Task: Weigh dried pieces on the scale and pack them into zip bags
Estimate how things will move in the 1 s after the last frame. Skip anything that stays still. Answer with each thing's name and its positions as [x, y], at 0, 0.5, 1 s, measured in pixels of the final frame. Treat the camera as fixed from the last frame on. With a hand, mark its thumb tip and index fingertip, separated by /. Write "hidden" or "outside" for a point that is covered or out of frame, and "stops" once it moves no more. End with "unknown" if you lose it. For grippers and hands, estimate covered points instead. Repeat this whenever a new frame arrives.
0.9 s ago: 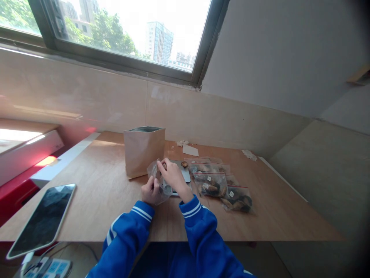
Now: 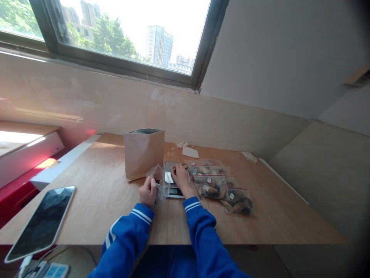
dark brown dried piece: [174, 170] [167, 165] hidden
right hand: [173, 169]/[173, 170] [162, 159]/[162, 164] [168, 161]/[162, 162]

